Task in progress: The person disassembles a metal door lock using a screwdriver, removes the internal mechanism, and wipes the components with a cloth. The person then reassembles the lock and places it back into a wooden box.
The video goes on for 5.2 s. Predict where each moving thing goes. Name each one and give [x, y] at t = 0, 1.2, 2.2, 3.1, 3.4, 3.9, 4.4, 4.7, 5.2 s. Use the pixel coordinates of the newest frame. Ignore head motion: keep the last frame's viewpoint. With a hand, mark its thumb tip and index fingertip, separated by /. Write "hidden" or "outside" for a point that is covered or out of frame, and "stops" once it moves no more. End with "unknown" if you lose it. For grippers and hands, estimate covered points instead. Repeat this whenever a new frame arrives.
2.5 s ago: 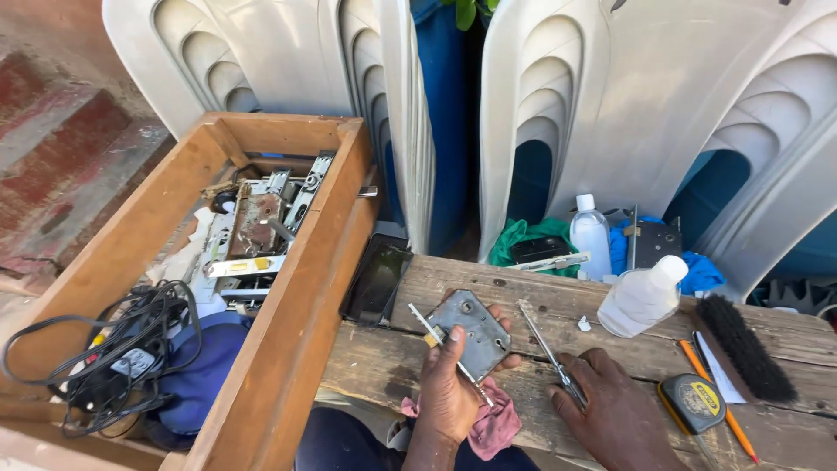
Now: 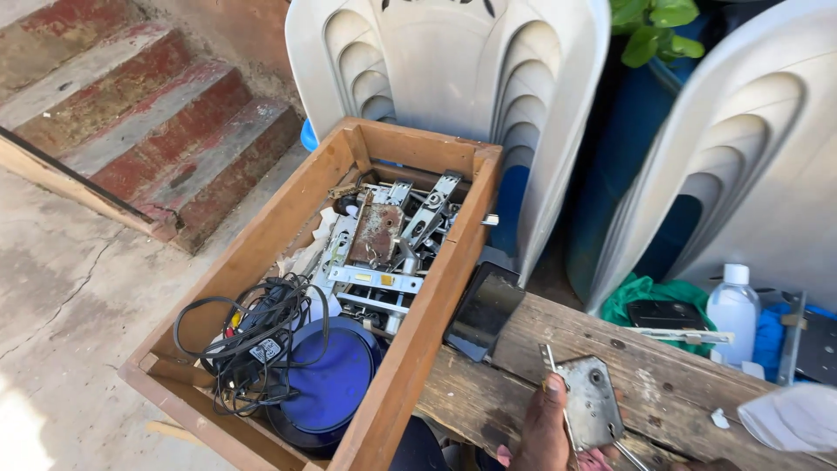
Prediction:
dark grey metal mortise lock: [587, 403] [571, 390] [570, 389] [569, 392] [573, 394] [571, 395] [569, 393] [576, 398] [585, 397]
clear-handled screwdriver: [632, 458] [653, 459] [652, 454] [660, 456] stops
left hand: [552, 371]/[595, 379] [523, 365]/[587, 362] [531, 359]/[574, 348] [534, 361]/[569, 344] [531, 360]/[575, 346] [536, 364]/[571, 345] [522, 360]/[576, 347] [542, 363]/[575, 344] [547, 375]/[603, 370]
right hand: [707, 452]/outside outside stops

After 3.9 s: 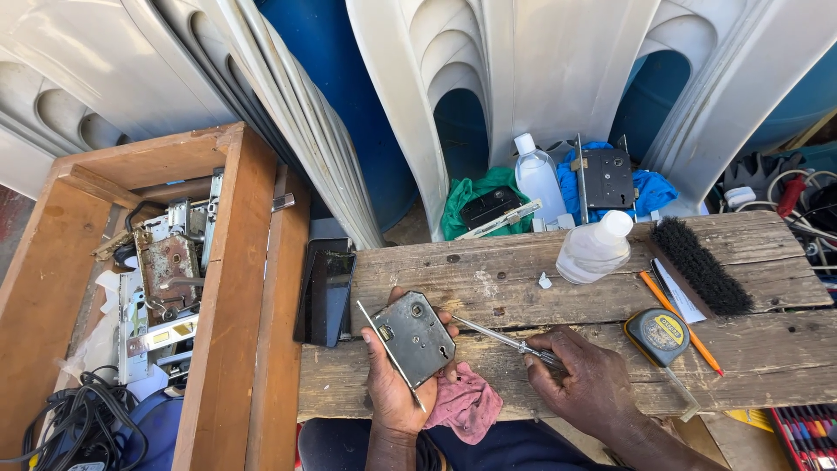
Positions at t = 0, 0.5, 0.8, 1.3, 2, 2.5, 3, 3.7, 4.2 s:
dark grey metal mortise lock: [412, 339] [410, 339] [416, 341] [415, 340] [386, 372] [450, 327] [453, 333] [451, 357] [444, 364]
clear-handled screwdriver: [513, 343] [512, 343] [511, 342] [514, 344] [457, 357] [433, 328] [433, 357] [468, 348] [461, 290]
pink cloth: [466, 403] [466, 403] [466, 403] [466, 403] [454, 406] [435, 375] [442, 385] [462, 355] [445, 308]
left hand: [364, 333]/[402, 289] [352, 335]/[405, 290] [366, 330]/[404, 288] [367, 344]/[429, 302] [315, 396]/[375, 316] [402, 342]/[460, 315] [411, 346]/[469, 344] [402, 347]/[488, 338] [393, 348]/[451, 312]
right hand: [533, 359]/[532, 344] [532, 359]/[531, 343] [531, 359]/[531, 344] [533, 359]/[532, 343] [468, 386]/[469, 384] [453, 360]/[460, 347] [462, 382]/[467, 366] [479, 375]/[488, 357] [463, 339]/[460, 322]

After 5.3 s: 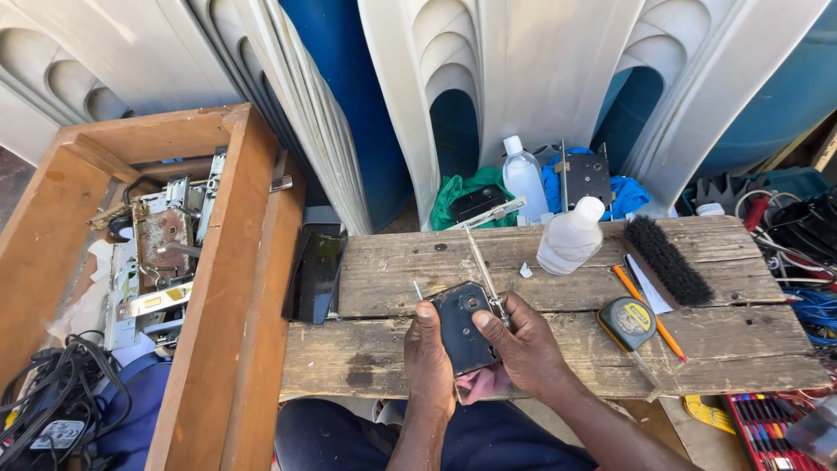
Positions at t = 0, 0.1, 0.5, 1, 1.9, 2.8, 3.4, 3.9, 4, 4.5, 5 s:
dark grey metal mortise lock: [462, 328] [462, 330] [470, 301] [460, 327] [480, 325] [471, 365] [472, 334] [302, 219] [212, 196] [127, 201] [138, 228]
clear-handled screwdriver: [487, 277] [489, 276] [505, 254] [475, 269] [465, 263] [449, 287] [486, 264] [307, 138] [195, 118] [92, 134] [110, 181]
pink cloth: [479, 383] [476, 390] [474, 380] [427, 343] [446, 336] [426, 322] [409, 319] [427, 299] [422, 300] [251, 298] [110, 324]
left hand: [423, 306]/[463, 304] [417, 302]/[467, 316] [419, 324]/[466, 317] [418, 338]/[405, 315] [441, 337]/[449, 308] [413, 329]/[433, 295] [393, 308]/[400, 299] [449, 329]/[423, 299] [442, 323]/[425, 304] [245, 300]/[276, 295] [69, 334]/[65, 327]
right hand: [478, 315]/[472, 310] [476, 315]/[470, 316] [490, 288]/[481, 279] [476, 309]/[471, 326] [475, 317]/[451, 301] [468, 334]/[452, 346] [484, 305]/[478, 322] [306, 193]/[313, 169] [201, 171]/[222, 153] [114, 178]/[129, 157] [135, 217]/[142, 177]

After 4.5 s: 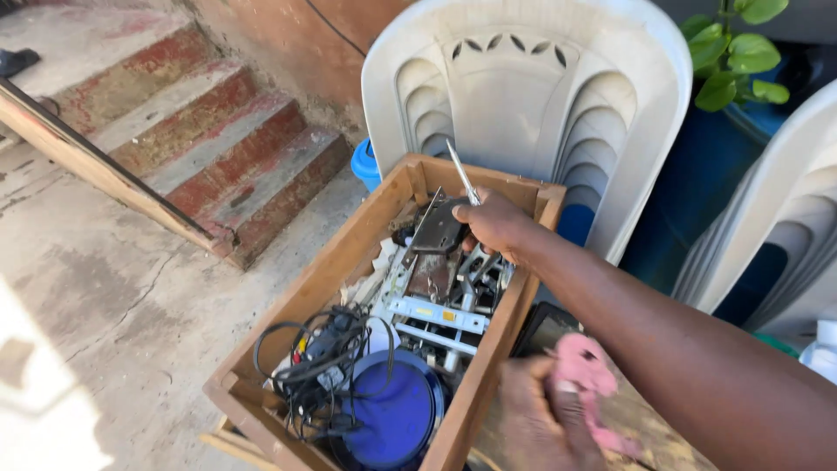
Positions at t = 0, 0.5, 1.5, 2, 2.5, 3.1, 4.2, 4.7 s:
dark grey metal mortise lock: [441, 225] [417, 241] [423, 258] stops
black mortise lock with white faceplate: [766, 378] [766, 378] [766, 378] [766, 378] [766, 378] [715, 363] outside outside
clear-handled screwdriver: [464, 177] [430, 203] [534, 271] outside outside outside stops
pink cloth: [586, 379] [459, 334] [442, 335] outside outside outside outside outside
left hand: [557, 370]/[567, 374] [412, 321]/[408, 314] [408, 334]/[418, 336] outside/[658, 458] outside outside outside/[647, 423] outside/[647, 420]
right hand: [456, 210]/[461, 195] [430, 235]/[440, 206] [535, 312]/[531, 314] outside outside/[754, 459] [743, 371]/[730, 368] outside outside

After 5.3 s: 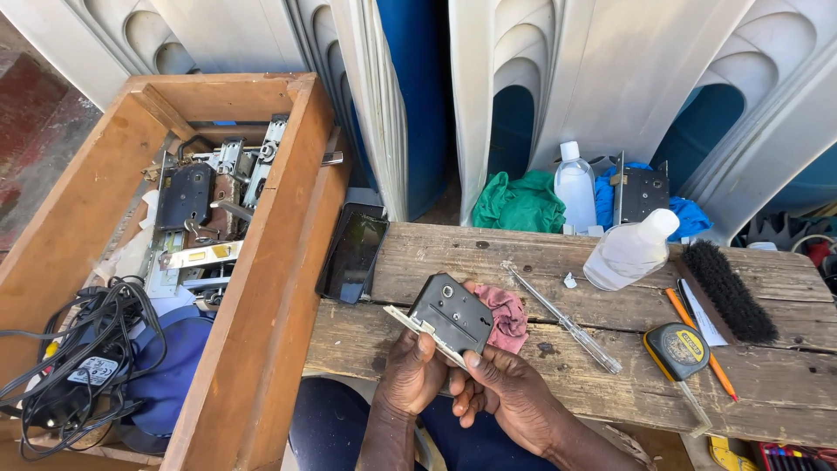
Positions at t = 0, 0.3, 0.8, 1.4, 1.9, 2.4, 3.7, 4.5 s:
black mortise lock with white faceplate: [450, 318] [445, 319] [429, 332] [415, 334] [435, 330] [430, 325] [425, 307] [444, 302]
clear-handled screwdriver: [562, 318] [562, 318] [562, 318] [562, 318] [562, 318] [559, 315] [451, 357] [491, 350]
pink cloth: [502, 318] [502, 318] [490, 310] [404, 325] [515, 330] [509, 312] stops
left hand: [425, 338]/[461, 321] [379, 311]/[447, 284] [366, 303]/[429, 272] [398, 316]/[423, 291] [366, 301]/[438, 274] [377, 295]/[435, 275] [377, 282]/[432, 279] [407, 280]/[414, 270]
right hand: [468, 357]/[451, 369] [457, 365]/[453, 380] [484, 338]/[479, 304] [416, 313]/[409, 296] [510, 321]/[501, 327] [572, 346]/[572, 320] [501, 406]/[473, 373] [511, 369]/[497, 347]

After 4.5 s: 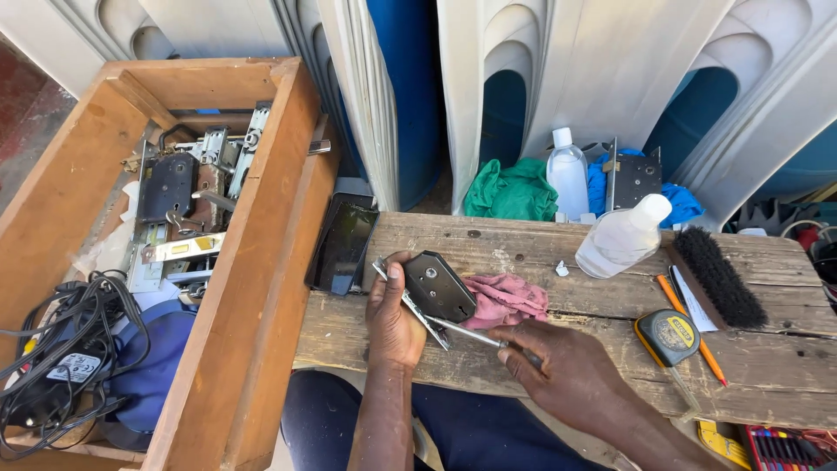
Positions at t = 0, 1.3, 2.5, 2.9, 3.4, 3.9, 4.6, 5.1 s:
black mortise lock with white faceplate: [435, 290] [437, 303] [439, 312] stops
clear-handled screwdriver: [481, 338] [491, 312] [496, 320] [499, 324] [498, 325] [485, 325] [493, 321] [485, 328]
left hand: [397, 269]/[404, 258] [406, 288]/[417, 295] [413, 296]/[425, 306] [410, 299]/[427, 305] [405, 296]/[424, 302] stops
right hand: [502, 356]/[488, 334] [510, 314]/[530, 311] [529, 319]/[511, 315] [533, 323]/[507, 316] [528, 325]/[509, 321] [511, 324]/[496, 325] [529, 323]/[505, 317] [507, 329]/[500, 329]

